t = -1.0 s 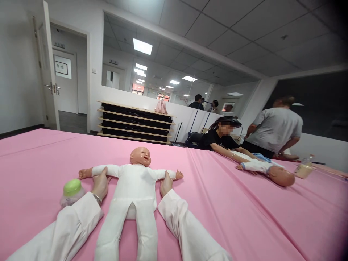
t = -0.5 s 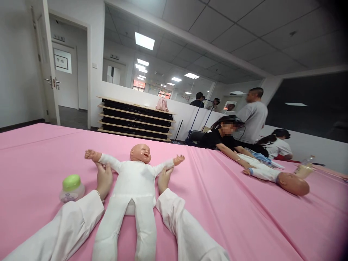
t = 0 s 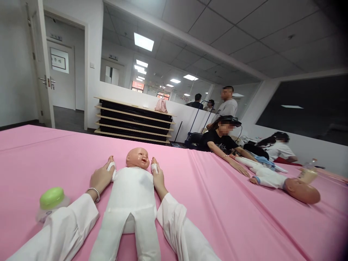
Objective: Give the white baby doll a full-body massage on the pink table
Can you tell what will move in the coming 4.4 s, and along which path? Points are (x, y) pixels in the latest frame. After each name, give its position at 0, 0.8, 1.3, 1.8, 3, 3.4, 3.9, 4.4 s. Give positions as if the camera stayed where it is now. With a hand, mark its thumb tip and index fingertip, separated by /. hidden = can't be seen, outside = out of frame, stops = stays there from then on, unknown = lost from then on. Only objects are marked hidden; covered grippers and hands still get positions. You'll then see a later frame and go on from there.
left hand: (114, 165)/(111, 159) (103, 192)/(108, 185) (103, 206)/(107, 195) (110, 186)/(107, 177) (113, 173)/(100, 158) (101, 202)/(113, 185) (98, 206)/(112, 188) (96, 208)/(110, 188)

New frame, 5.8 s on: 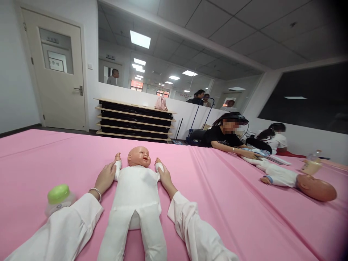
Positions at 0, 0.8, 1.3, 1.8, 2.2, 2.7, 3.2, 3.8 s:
left hand: (116, 165)/(118, 162) (118, 167)/(119, 160) (117, 170)/(111, 158) (109, 196)/(112, 177) (106, 208)/(117, 194) (104, 210)/(117, 193) (105, 205)/(113, 186) (122, 164)/(121, 157)
right hand: (158, 167)/(159, 160) (159, 167)/(159, 161) (160, 172)/(167, 162) (164, 183)/(161, 182) (161, 205)/(155, 194) (162, 205)/(155, 194) (161, 183)/(158, 185) (161, 164)/(160, 156)

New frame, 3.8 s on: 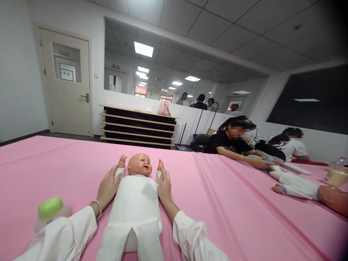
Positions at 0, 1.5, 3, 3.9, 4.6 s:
left hand: (121, 173)/(120, 165) (95, 223)/(109, 205) (118, 173)/(121, 170) (105, 209)/(112, 195) (102, 224)/(112, 205)

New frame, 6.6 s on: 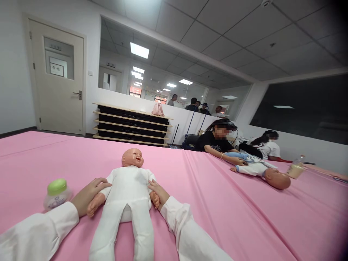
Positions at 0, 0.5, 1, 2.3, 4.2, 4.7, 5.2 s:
left hand: (101, 198)/(111, 187) (108, 178)/(106, 170) (111, 163)/(108, 158) (99, 168)/(76, 166) unknown
right hand: (150, 181)/(142, 191) (153, 178)/(159, 169) (158, 166)/(157, 165) (166, 171)/(173, 168) (165, 169)/(173, 167) (140, 176)/(135, 171) (150, 172)/(150, 164)

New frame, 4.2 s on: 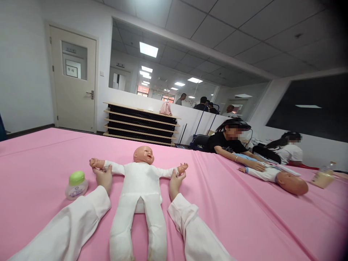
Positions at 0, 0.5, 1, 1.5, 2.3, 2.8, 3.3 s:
right hand: (175, 169)/(183, 167) (151, 175)/(145, 169) (160, 171)/(160, 163) (177, 171)/(183, 171) (153, 170)/(147, 163) (156, 171)/(151, 163) (175, 172)/(183, 170)

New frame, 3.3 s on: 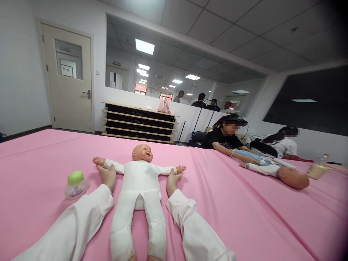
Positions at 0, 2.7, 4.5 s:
right hand: (174, 169)/(182, 167) (175, 171)/(181, 168) (169, 167)/(177, 161)

